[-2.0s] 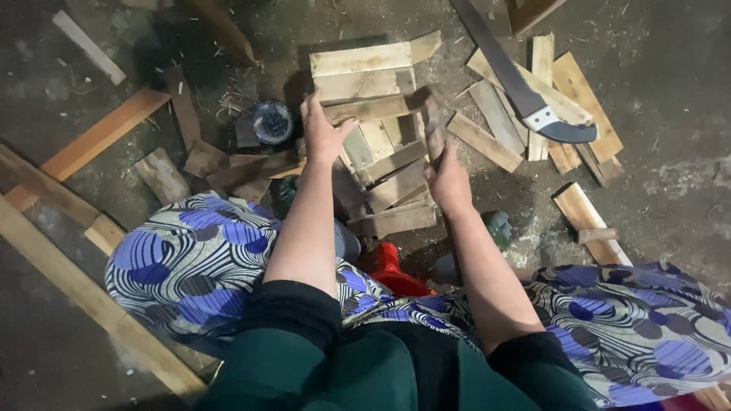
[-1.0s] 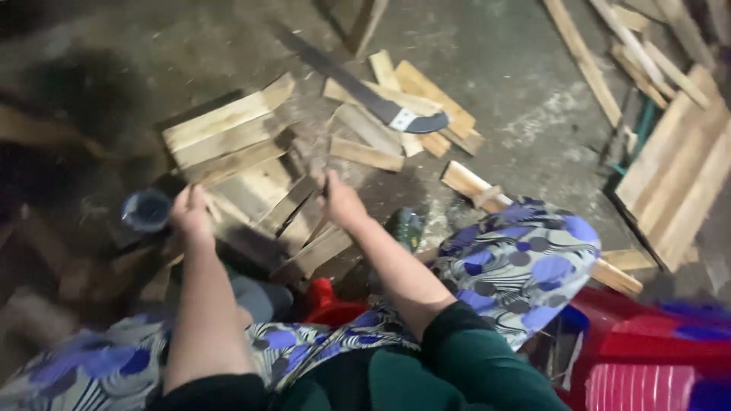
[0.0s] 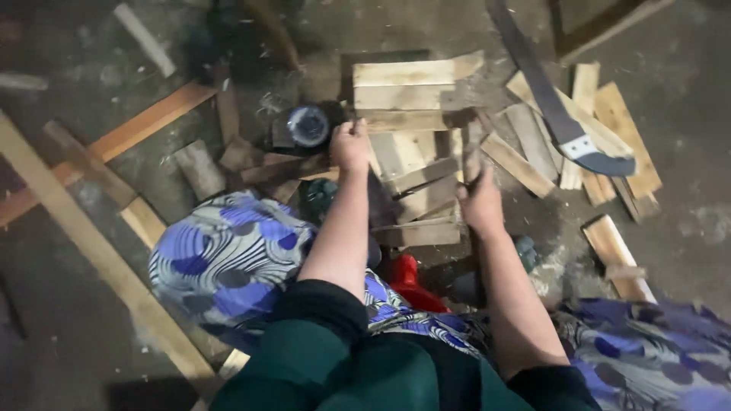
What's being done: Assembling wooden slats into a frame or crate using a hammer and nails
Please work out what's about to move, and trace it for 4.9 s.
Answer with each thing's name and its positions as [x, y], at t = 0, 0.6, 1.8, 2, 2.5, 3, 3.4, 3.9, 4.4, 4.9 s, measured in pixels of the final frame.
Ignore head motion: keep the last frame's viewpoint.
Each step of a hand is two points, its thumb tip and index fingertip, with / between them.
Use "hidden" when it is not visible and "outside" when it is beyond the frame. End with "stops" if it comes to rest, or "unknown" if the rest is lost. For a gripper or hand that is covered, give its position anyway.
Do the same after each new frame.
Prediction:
claw hammer with wooden handle: [473, 171] [471, 171] [421, 171] [421, 171] [430, 163] [439, 170] [485, 168] [466, 190] [473, 181] [473, 181]
panel of nailed wooden slats: [402, 98] [401, 95] [413, 97] [414, 96] [412, 90] [414, 96] [414, 98] [417, 97] [419, 94] [406, 81]
left hand: [361, 119]/[356, 125] [362, 117]/[356, 120] [369, 134]/[371, 130] [387, 144]/[373, 135] [394, 142]/[373, 122] [385, 132]/[386, 129] [410, 122]/[396, 118] [401, 123]/[395, 118] [391, 121]/[389, 115] [394, 148]/[393, 149]
right hand: [460, 185]/[481, 164] [458, 185]/[478, 167] [417, 187]/[428, 165] [413, 186]/[425, 161] [417, 173]/[430, 145] [423, 180]/[440, 156] [474, 174]/[497, 156] [469, 130]/[477, 121] [469, 118]/[475, 116] [468, 58]/[469, 66]

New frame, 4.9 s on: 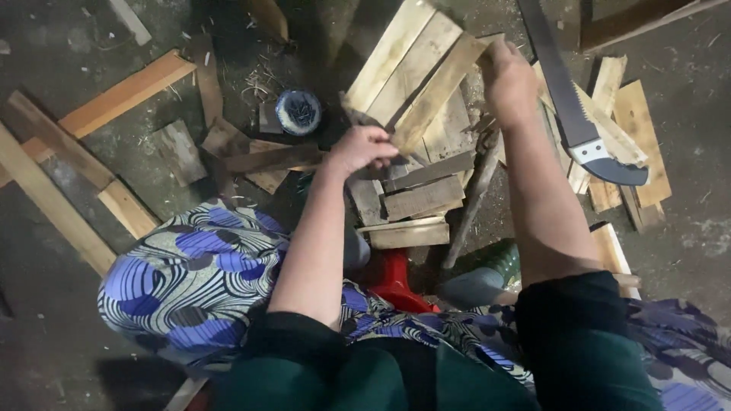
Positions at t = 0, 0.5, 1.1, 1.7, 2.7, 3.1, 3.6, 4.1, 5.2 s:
panel of nailed wooden slats: [413, 78] [392, 87] [379, 90] [376, 92] [369, 82] [373, 81] [367, 93] [372, 97] [383, 96]
left hand: [395, 154]/[395, 153] [403, 145]/[401, 151] [398, 142]/[393, 148] [405, 133]/[395, 144] [405, 126]/[397, 132] [392, 119]/[384, 133] [398, 150]/[390, 153] [400, 150]/[395, 154] [386, 146]/[388, 133]
right hand: [486, 54]/[486, 63] [447, 110]/[439, 97] [413, 161]/[417, 159] [413, 149]/[418, 149] [418, 147]/[417, 139] [406, 139]/[414, 120] [403, 139]/[405, 137] [404, 155]/[410, 139] [411, 117]/[413, 129]

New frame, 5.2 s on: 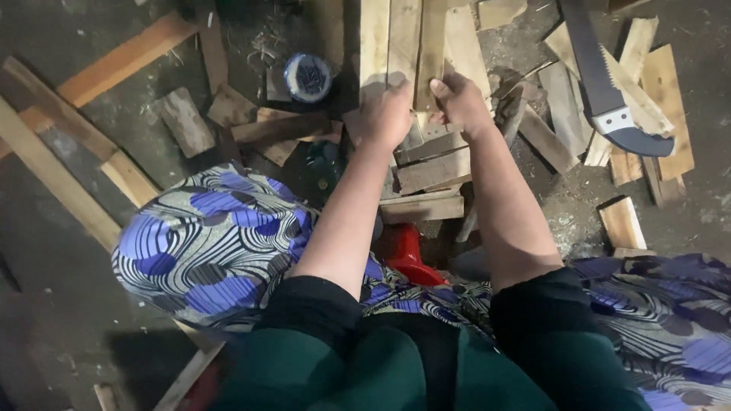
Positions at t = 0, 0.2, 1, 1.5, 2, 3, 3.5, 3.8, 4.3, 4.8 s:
left hand: [403, 110]/[407, 95] [403, 107]/[409, 94] [410, 107]/[412, 100] [416, 100]/[419, 73] [410, 102]/[432, 67] [402, 97]/[431, 68] [411, 92]/[429, 63] [410, 90]/[426, 63] [422, 95]/[432, 67] [421, 95]/[431, 68]
right hand: [431, 79]/[433, 92] [430, 76]/[432, 89] [431, 77]/[429, 73] [432, 78]/[432, 77] [434, 80]/[438, 84] [437, 111]/[450, 84] [433, 90]/[440, 94] [430, 89]/[435, 85] [434, 96]/[436, 97] [434, 96]/[437, 98]

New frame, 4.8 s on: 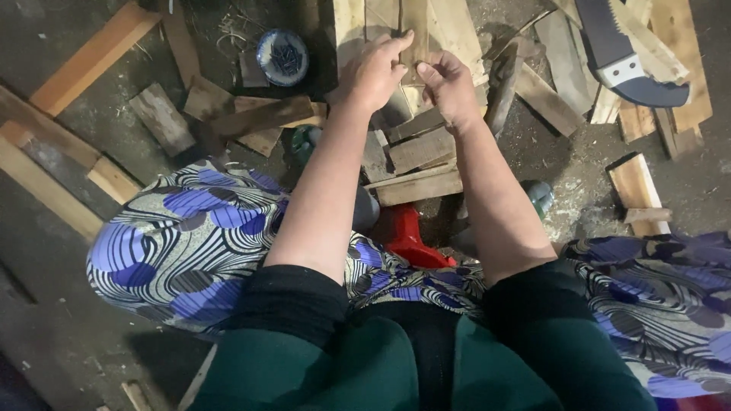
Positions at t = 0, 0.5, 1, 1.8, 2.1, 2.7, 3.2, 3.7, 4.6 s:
claw hammer with wooden handle: [497, 120] [497, 120] [489, 134] [458, 144] [465, 136] [462, 136] [461, 137] [475, 139] [476, 140]
panel of nailed wooden slats: [382, 32] [381, 29] [381, 24] [385, 12] [382, 10] [382, 7] [380, 16] stops
left hand: [404, 65]/[411, 33] [401, 67]/[410, 36] [411, 36]/[406, 52] [414, 44]/[407, 33] [409, 40]/[406, 36] [412, 40]/[409, 45] [411, 51]/[405, 47] [414, 52]/[412, 35] [407, 62]/[418, 45]
right hand: [417, 64]/[421, 67] [416, 65]/[422, 66] [487, 124]/[509, 117] [448, 154]/[478, 114] [453, 146]/[471, 140] [451, 146]/[469, 127] [449, 150]/[470, 140] [458, 148]/[483, 153] [457, 147]/[477, 144]

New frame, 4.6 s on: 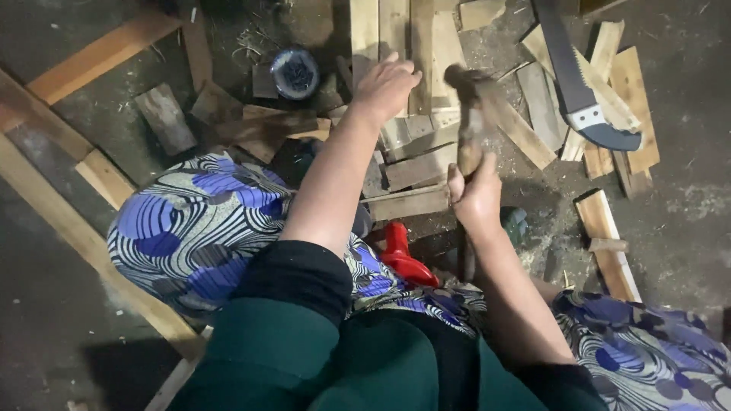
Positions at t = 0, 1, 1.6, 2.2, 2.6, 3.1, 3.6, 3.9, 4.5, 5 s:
claw hammer with wooden handle: [469, 160] [459, 159] [464, 162] [459, 168] [462, 173] [456, 169] [459, 167] [471, 124] [473, 108] [472, 116]
panel of nailed wooden slats: [393, 48] [399, 50] [401, 58] [398, 65] [401, 61] [398, 64] [401, 65] [414, 96] [413, 96] [411, 104]
left hand: [412, 88]/[422, 75] [390, 89]/[377, 87] [400, 90]/[377, 87] [402, 89]/[384, 86] [395, 92]/[375, 89] [395, 94]/[376, 90] [395, 77]/[374, 72] [400, 109]/[376, 96] [395, 116]/[383, 102] [403, 114]/[374, 102]
right hand: [452, 165]/[469, 165] [442, 161]/[463, 158] [445, 167]/[467, 162] [445, 173]/[463, 170] [449, 175]/[468, 174] [443, 170]/[460, 170] [444, 170]/[463, 167] [456, 116]/[473, 116] [462, 102]/[483, 103] [457, 112]/[478, 108]

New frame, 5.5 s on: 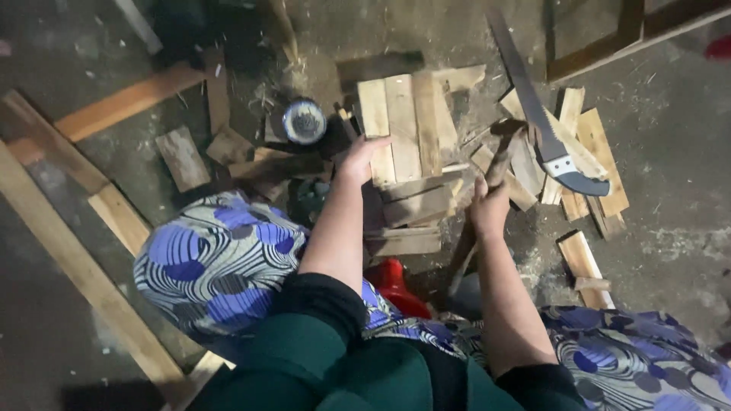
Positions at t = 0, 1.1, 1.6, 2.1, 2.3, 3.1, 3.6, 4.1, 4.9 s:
claw hammer with wooden handle: [488, 192] [480, 233] [480, 233] [480, 233] [480, 233] [480, 233] [480, 233] [480, 233] [453, 217]
panel of nailed wooden slats: [401, 128] [467, 136] [467, 139] [512, 139] [518, 144] [511, 126] [537, 110] [506, 155] [402, 142]
left hand: [398, 139]/[389, 130] [449, 139]/[447, 129] [432, 136]/[433, 128] [462, 171]/[480, 131] [460, 171]/[475, 139] [465, 92]/[448, 67] [495, 91]/[457, 92] [499, 156]/[495, 91] [407, 119]/[406, 112]
right hand: [479, 178]/[492, 182] [477, 149]/[487, 135] [483, 161]/[501, 149] [495, 175]/[506, 156] [498, 183]/[509, 162] [530, 171]/[587, 133] [528, 141]/[615, 120] [562, 135]/[590, 114] [454, 196]/[464, 201]

